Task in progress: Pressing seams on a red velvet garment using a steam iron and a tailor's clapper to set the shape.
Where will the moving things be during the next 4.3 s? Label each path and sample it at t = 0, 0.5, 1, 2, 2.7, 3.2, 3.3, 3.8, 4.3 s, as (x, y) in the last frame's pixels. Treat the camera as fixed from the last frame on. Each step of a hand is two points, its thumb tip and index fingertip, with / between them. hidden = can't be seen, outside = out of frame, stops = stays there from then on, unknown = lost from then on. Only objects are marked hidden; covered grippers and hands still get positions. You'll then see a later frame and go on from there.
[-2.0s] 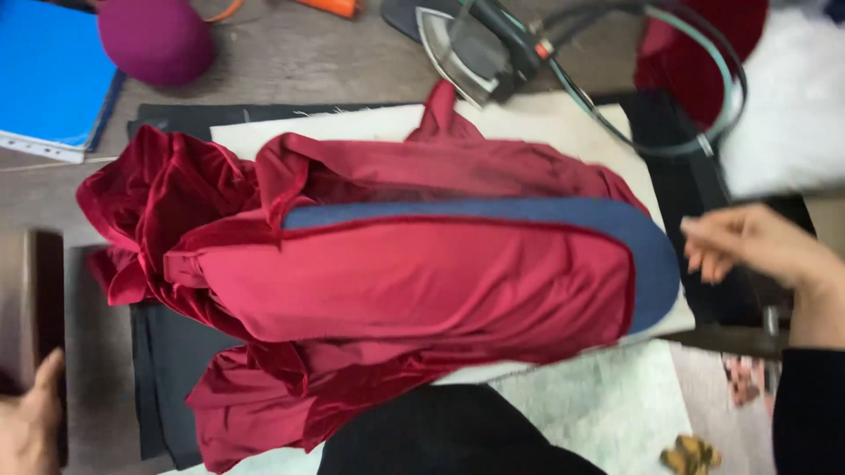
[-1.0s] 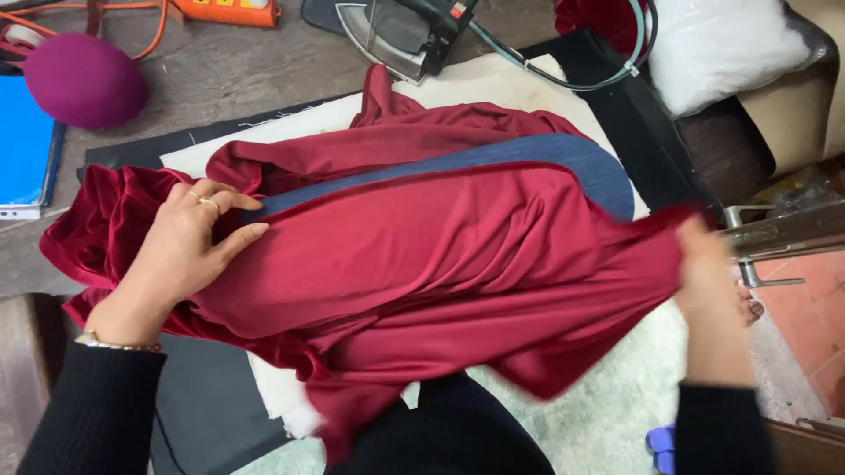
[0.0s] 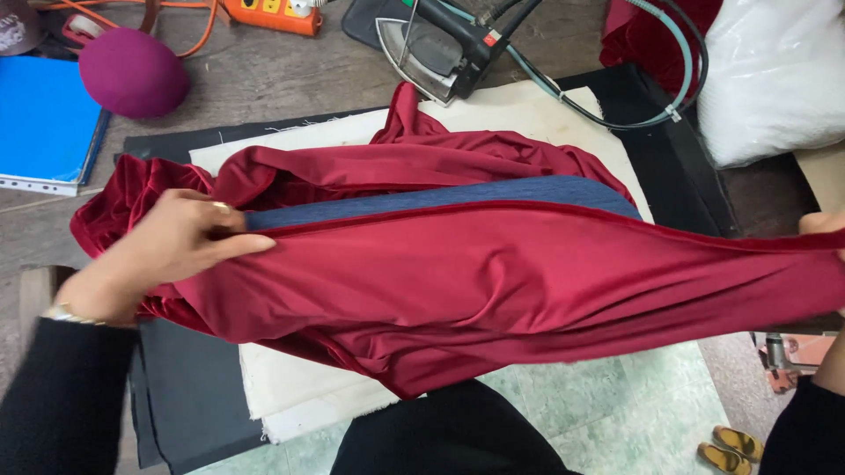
red velvet garment: (409, 264) (371, 274) (383, 270) (389, 284) (387, 280) (382, 281) (381, 280) (382, 263) (382, 263)
left hand: (268, 247)/(212, 248) (74, 247)/(1, 286) (210, 256)/(190, 216) (205, 251)/(204, 269) (226, 251)/(218, 253) (201, 255)/(166, 273) (203, 258)/(171, 249) (397, 275)/(377, 210) (352, 245)/(316, 183)

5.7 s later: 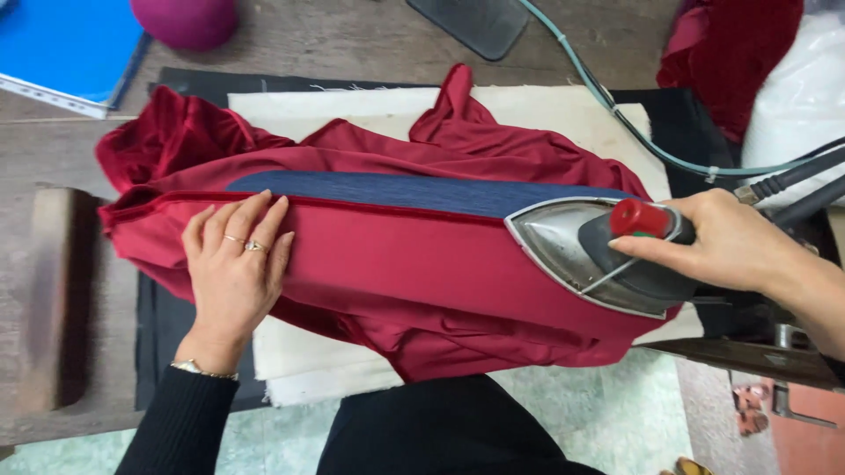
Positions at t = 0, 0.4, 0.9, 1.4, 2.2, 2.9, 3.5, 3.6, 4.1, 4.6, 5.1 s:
red velvet garment: (389, 257) (389, 257) (389, 257) (389, 257) (389, 257) (389, 257) (389, 257) (389, 257) (389, 257) (389, 257) (404, 248)
steam iron: (614, 253) (533, 239) (376, 219) (367, 221) (666, 242) (600, 56) (522, 31) (513, 39) stops
wooden tailor's clapper: (55, 297) (55, 297) (55, 297) (59, 263) (375, 216) (526, 212) (528, 207) (528, 211) (537, 249) (425, 209) (73, 299)
left hand: (288, 229)/(284, 198) (237, 224)/(232, 195) (195, 223)/(202, 198) (93, 303)/(18, 285) (366, 248)/(375, 186) (519, 246)/(532, 188) (540, 224)/(517, 195) (538, 233)/(518, 196) (530, 279)/(544, 222) (421, 239)/(404, 184) (94, 318)/(42, 329)
right hand: (620, 246)/(646, 263) (513, 229)/(572, 242) (298, 199)/(377, 198) (273, 205)/(363, 190) (655, 208)/(742, 212) (589, 3)/(608, 26) outside (589, 2)/(584, 16) (699, 201)/(674, 202) (660, 223)/(651, 216) (669, 216)/(659, 213)

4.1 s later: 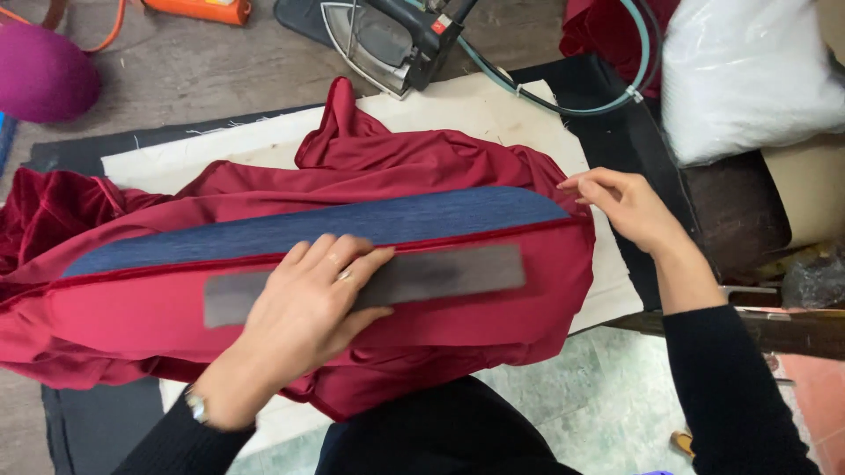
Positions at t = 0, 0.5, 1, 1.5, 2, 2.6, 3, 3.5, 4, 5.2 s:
red velvet garment: (357, 336) (357, 336) (278, 294) (334, 283) (357, 298) (298, 292) (286, 287) (290, 285) (299, 288) (305, 300)
wooden tailor's clapper: (370, 285) (213, 269) outside hidden hidden hidden hidden (8, 395) stops
left hand: (388, 310)/(388, 248) (229, 302)/(193, 249) (3, 414)/outside (262, 267)/(261, 251) (327, 274)/(311, 290) (80, 285)/(82, 299) (64, 260)/(68, 285) (20, 276)/(15, 286) (87, 264)/(77, 281) (271, 303)/(240, 236)
right hand: (581, 183)/(562, 186) (539, 216)/(530, 210) (556, 204)/(549, 201) (581, 245)/(559, 229) (681, 261)/(675, 262) (536, 216)/(536, 216) (535, 201)/(526, 217) (547, 221)/(554, 226) (535, 226)/(542, 232) (389, 24)/(402, 2)

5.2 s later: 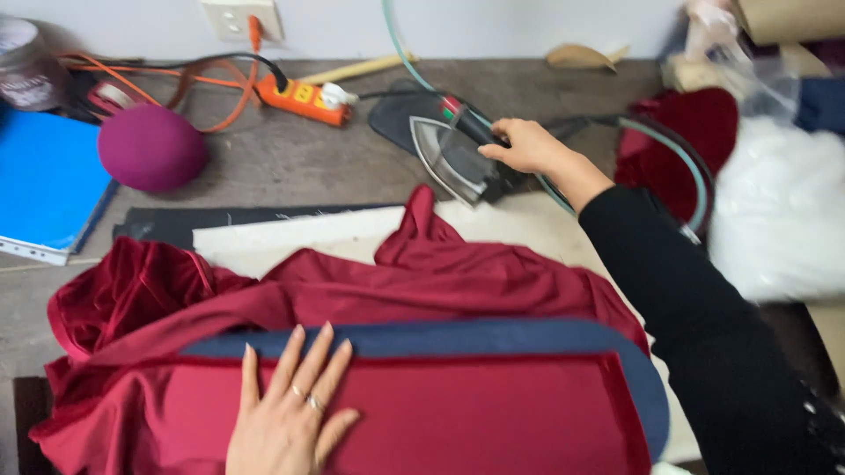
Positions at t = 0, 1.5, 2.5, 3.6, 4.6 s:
steam iron: (469, 156) (641, 416) (383, 435) (649, 428) (558, 185)
wooden tailor's clapper: (29, 416) (29, 416) (29, 416) (287, 355) (531, 360)
left hand: (358, 413)/(348, 345) (322, 422)/(313, 364) (162, 432)/(154, 397) (289, 450)/(286, 363) (540, 395)/(553, 332)
right hand: (481, 150)/(491, 131) (645, 393)/(677, 417) (323, 421)/(398, 410) (598, 374)/(688, 394) (540, 146)/(552, 155)

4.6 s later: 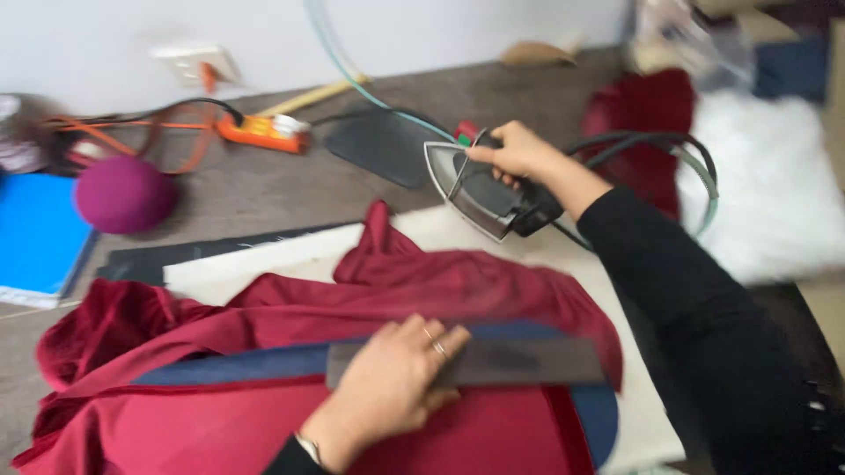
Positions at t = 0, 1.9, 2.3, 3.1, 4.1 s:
red velvet garment: (310, 396) (289, 390) (311, 388) (289, 358) (286, 380)
steam iron: (486, 187) (402, 178) stops
wooden tailor's clapper: (465, 363) outside hidden hidden outside
left hand: (455, 397)/(464, 335) (21, 401)/(28, 381) (214, 395)/(218, 366) (21, 332)/(48, 346) (134, 398)/(136, 370)
right hand: (466, 151)/(482, 158) (540, 384)/(552, 379) (561, 435)/(553, 422) (471, 440)/(455, 459) (423, 403)/(434, 444)

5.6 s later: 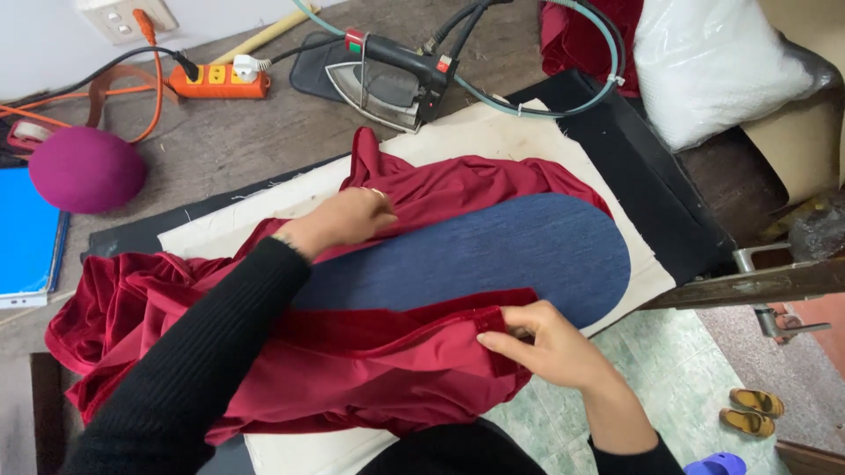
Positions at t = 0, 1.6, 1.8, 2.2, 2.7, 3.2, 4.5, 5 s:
red velvet garment: (317, 350) (237, 338) (208, 370) (145, 375) (178, 373) (159, 374) hidden hidden
blue padded sleeve board: (462, 257) (462, 257) (462, 257) (462, 257) (462, 257) (425, 297) (660, 145) (619, 112)
left hand: (396, 220)/(389, 219) (44, 167)/(25, 136) unknown
right hand: (481, 335)/(490, 354) (449, 342)/(458, 352) (442, 312)/(428, 315) (375, 368)/(384, 377) (486, 353)/(465, 366) (472, 326)/(438, 310) (727, 163)/(719, 155) (664, 180)/(646, 187)

